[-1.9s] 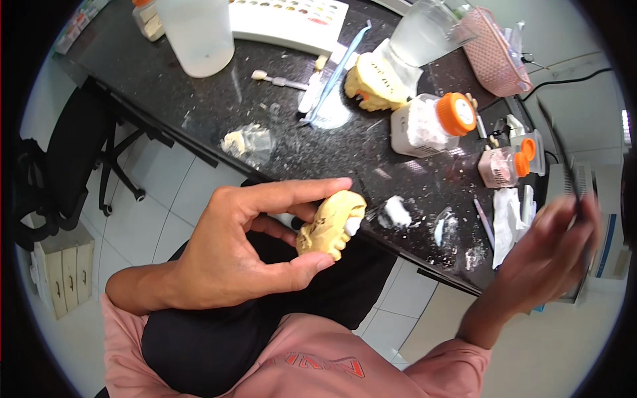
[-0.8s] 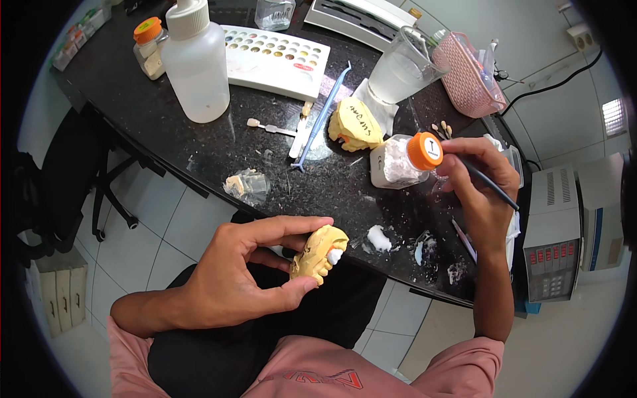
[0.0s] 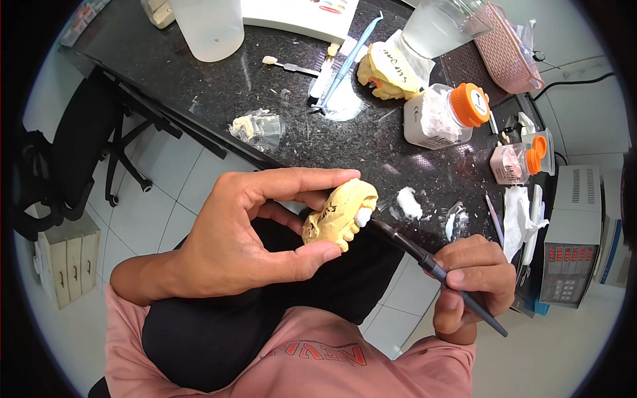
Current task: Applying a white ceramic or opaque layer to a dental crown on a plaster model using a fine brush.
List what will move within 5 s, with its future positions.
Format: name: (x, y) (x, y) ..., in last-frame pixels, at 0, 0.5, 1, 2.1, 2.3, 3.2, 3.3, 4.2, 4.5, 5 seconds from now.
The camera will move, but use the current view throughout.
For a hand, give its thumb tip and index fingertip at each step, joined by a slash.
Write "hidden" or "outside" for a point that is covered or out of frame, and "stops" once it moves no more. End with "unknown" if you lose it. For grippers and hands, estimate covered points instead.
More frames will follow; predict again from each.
dark-handled fine brush: (440, 275) (438, 273) (433, 276) (441, 276) (439, 277) (441, 274) (440, 274) (431, 279) (431, 280) (426, 278)
right hand: (437, 283)/(457, 269) (424, 279)/(447, 270) (418, 281)/(442, 270) (435, 286)/(454, 272) (432, 286)/(451, 275) (434, 280)/(452, 270) (431, 282)/(451, 269) (421, 294)/(442, 281) (420, 298)/(443, 281) (412, 298)/(435, 280)

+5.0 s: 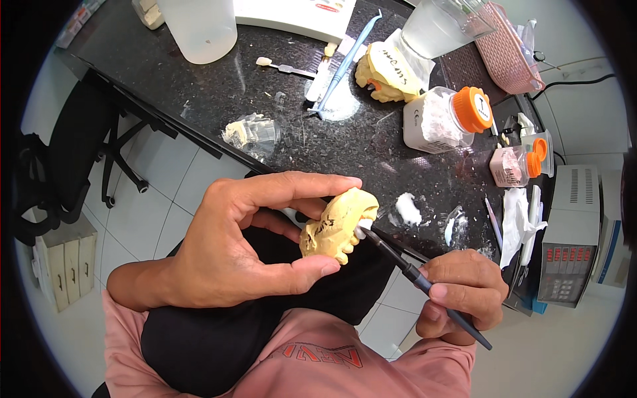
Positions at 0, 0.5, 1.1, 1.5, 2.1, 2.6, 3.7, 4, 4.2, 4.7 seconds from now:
yellow plaster dental model with white crown: (338, 226) (342, 232) (343, 263) (320, 297) (313, 295) (329, 275) (349, 245) (355, 246) (354, 246) (358, 240)
dark-handled fine brush: (425, 285) (533, 259) (562, 310) (475, 229) (450, 232) (539, 296) (516, 261) (489, 257) (487, 252) (484, 251)
white paper tissue: (515, 220) (516, 219) (565, 234) (363, 223) (354, 226) (465, 173) (531, 250) stops
left hand: (329, 279)/(344, 187) (327, 269)/(357, 193) (345, 281)/(363, 219) (322, 281)/(357, 253) (314, 268)/(352, 262) (320, 256)/(360, 241) (335, 288)/(363, 188) (341, 290)/(367, 198) (341, 299)/(362, 193) (357, 288)/(361, 179)
right hand: (411, 304)/(435, 287) (539, 235)/(540, 220) (572, 281)/(568, 271) (407, 271)/(409, 236) (380, 290)/(376, 251) (559, 230)/(533, 190) (510, 261)/(518, 236) (485, 254)/(492, 243) (481, 241)/(483, 235) (475, 239)/(480, 233)

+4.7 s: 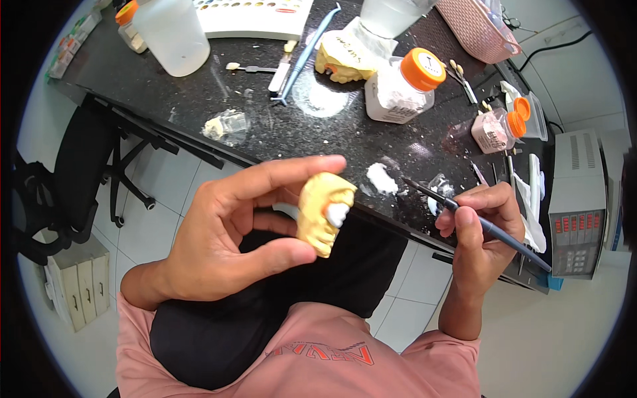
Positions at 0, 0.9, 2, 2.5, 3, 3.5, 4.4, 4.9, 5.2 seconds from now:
yellow plaster dental model with white crown: (324, 212) hidden (335, 221) stops
dark-handled fine brush: (473, 219) (474, 221) (419, 257) (414, 256) (413, 256) (414, 256) (476, 222) (470, 225) (469, 226)
right hand: (460, 206)/(466, 200) (459, 202)/(458, 204) (404, 259)/(427, 249) (400, 257)/(420, 250) (399, 257)/(419, 249) (401, 257)/(419, 249) (465, 216)/(469, 204) (459, 217)/(460, 207) (457, 217)/(455, 209)

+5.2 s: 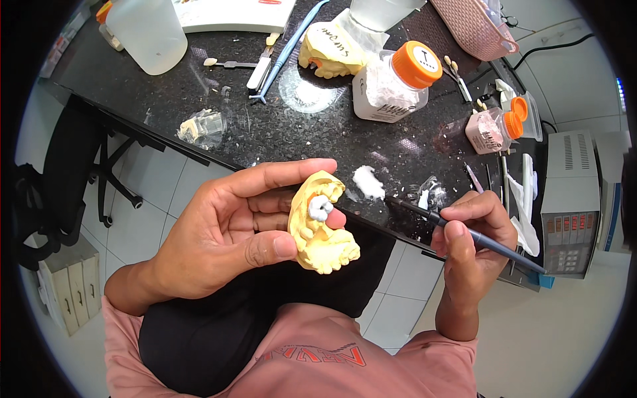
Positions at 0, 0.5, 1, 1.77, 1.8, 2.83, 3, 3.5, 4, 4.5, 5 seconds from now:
dark-handled fine brush: (462, 231) (444, 249) (404, 268) (404, 270) (403, 269) (406, 272) (407, 271) (406, 271) (406, 269) (468, 217) (456, 229)
right hand: (449, 221)/(448, 213) (430, 262)/(444, 247) (386, 274)/(409, 265) (385, 278)/(409, 267) (385, 278)/(408, 267) (386, 280)/(413, 266) (387, 278)/(412, 264) (388, 278)/(410, 268) (389, 280)/(412, 267) (461, 217)/(461, 191) (438, 220)/(444, 211)

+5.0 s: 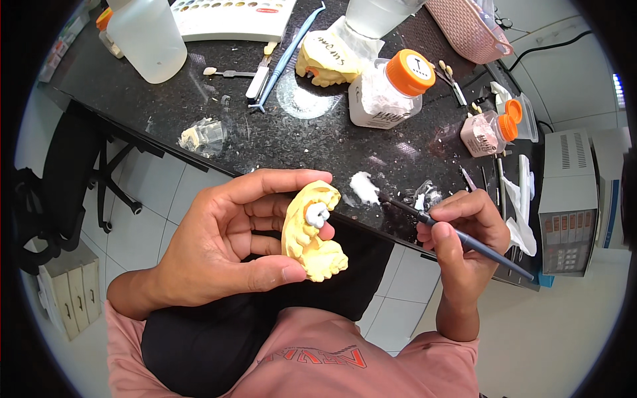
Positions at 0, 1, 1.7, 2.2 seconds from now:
dark-handled fine brush: (453, 232) (405, 258) (400, 260) (397, 260)
left hand: (303, 273)/(322, 176) (307, 262)/(323, 171) stops
right hand: (435, 224)/(440, 214) (402, 265)/(417, 253) (395, 267)/(406, 255) (392, 267)/(402, 258)

